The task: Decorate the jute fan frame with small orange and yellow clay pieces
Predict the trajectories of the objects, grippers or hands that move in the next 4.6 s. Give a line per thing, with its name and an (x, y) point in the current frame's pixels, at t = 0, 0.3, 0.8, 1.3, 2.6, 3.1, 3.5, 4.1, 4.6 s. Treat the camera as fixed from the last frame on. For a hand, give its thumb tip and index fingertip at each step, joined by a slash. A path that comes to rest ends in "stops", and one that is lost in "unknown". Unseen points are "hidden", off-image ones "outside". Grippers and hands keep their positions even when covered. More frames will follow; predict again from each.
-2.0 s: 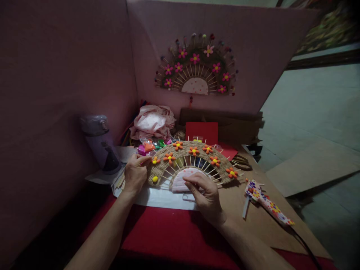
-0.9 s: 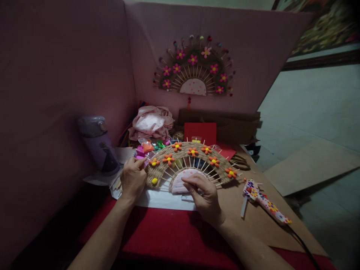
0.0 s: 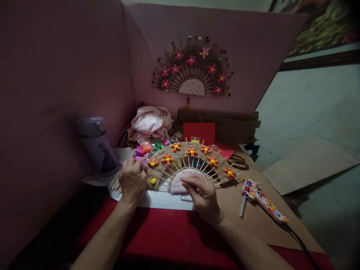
orange clay lump: hidden hidden (137, 166) hidden (177, 186) (182, 179) (176, 181) stops
left hand: (142, 165)/(146, 159) (143, 169)/(151, 164) (144, 161)/(143, 154) (181, 182)/(178, 171) (179, 184)/(174, 181) (178, 178)/(178, 180) (178, 176)/(178, 171) (179, 178)/(179, 171) (176, 175)/(178, 170)
right hand: (185, 184)/(180, 181) (185, 184)/(180, 182) (184, 184)/(180, 181) (179, 190)/(176, 182) (179, 188)/(181, 189) (183, 179)/(182, 177) (182, 180)/(179, 179) (177, 186)/(178, 189) (178, 184)/(179, 179)

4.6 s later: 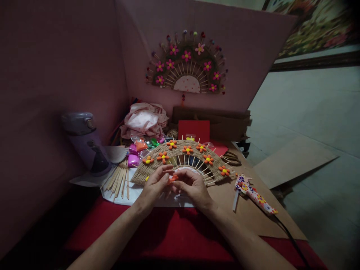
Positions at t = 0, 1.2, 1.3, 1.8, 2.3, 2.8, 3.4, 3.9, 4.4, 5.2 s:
left hand: (172, 173)/(174, 168) (174, 172)/(170, 186) (175, 175)/(169, 189) (176, 177)/(169, 187) (176, 177)/(170, 186) (175, 174)/(170, 187) (174, 174)/(170, 185) (174, 175)/(173, 183) (174, 177)/(172, 187) (175, 178)/(170, 188)
right hand: (173, 182)/(175, 177) (176, 183)/(174, 185) (176, 183)/(175, 185) (176, 184)/(174, 182) (174, 185)/(173, 182) (177, 183)/(177, 184) stops

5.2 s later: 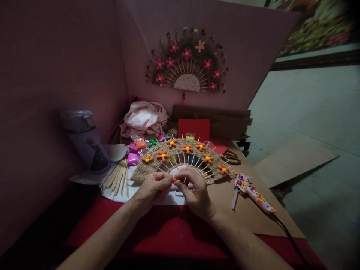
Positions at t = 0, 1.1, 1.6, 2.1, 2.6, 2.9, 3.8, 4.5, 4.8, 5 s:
small orange clay petal: (174, 179) (174, 179) (142, 161) (143, 160) (143, 161) (144, 160) (144, 162) hidden hidden hidden
left hand: (174, 176)/(169, 186) (174, 177)/(172, 183) (139, 163)/(140, 161) (142, 165)/(142, 163) (142, 165)/(142, 163) (143, 166)/(143, 165) (134, 163)/(133, 163) (135, 166)/(134, 163) stops
right hand: (176, 181)/(175, 180) (177, 180)/(175, 181) (177, 181)/(174, 180) (176, 182)/(173, 182) (177, 183)/(172, 183) (177, 183)/(172, 184) (159, 181)/(148, 173) (152, 175)/(141, 169) (151, 176)/(141, 168) (151, 177)/(140, 171)

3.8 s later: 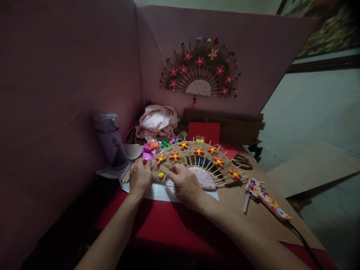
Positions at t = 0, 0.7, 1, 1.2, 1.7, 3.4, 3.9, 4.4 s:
right hand: (172, 179)/(163, 170) (166, 173)/(156, 167) (165, 173)/(156, 166) (165, 175)/(155, 169) (167, 172)/(158, 163) (164, 175)/(155, 168) (165, 172)/(156, 163) (167, 173)/(159, 165)

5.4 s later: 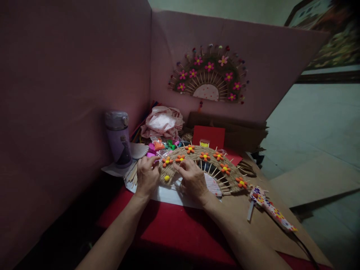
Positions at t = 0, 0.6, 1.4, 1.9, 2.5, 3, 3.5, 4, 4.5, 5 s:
jute fan frame with orange flowers: (201, 167) (203, 166) (204, 166) (203, 165) (207, 161) stops
left hand: (157, 162)/(160, 158) (166, 167)/(168, 164) (155, 163)/(155, 162) (157, 164)/(160, 160) (163, 153)/(166, 151) (167, 154)/(169, 152) (173, 157)/(172, 155) (173, 156)/(173, 155) (170, 154)/(171, 153) (172, 154)/(169, 156)
right hand: (181, 174)/(173, 165) (189, 183)/(181, 177) (195, 173)/(192, 169) (198, 166)/(197, 165) (201, 161)/(201, 162) (177, 168)/(177, 157) (176, 174)/(177, 162) (177, 174)/(176, 166) (183, 173)/(181, 167) (186, 173)/(182, 167)

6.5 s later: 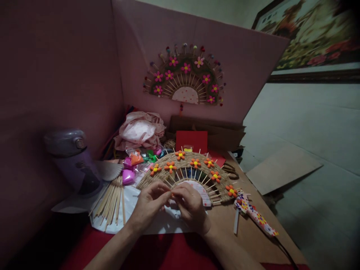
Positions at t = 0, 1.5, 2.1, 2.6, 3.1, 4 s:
left hand: (173, 193)/(170, 194) (171, 196)/(165, 195) (171, 190)/(170, 194) (175, 193)/(172, 199) (172, 187)/(166, 201) (171, 188)/(167, 202)
right hand: (174, 197)/(171, 196) (170, 201)/(170, 204) (175, 196)/(172, 196) (176, 196)/(174, 197) (174, 199)/(170, 194) (175, 197)/(172, 194)

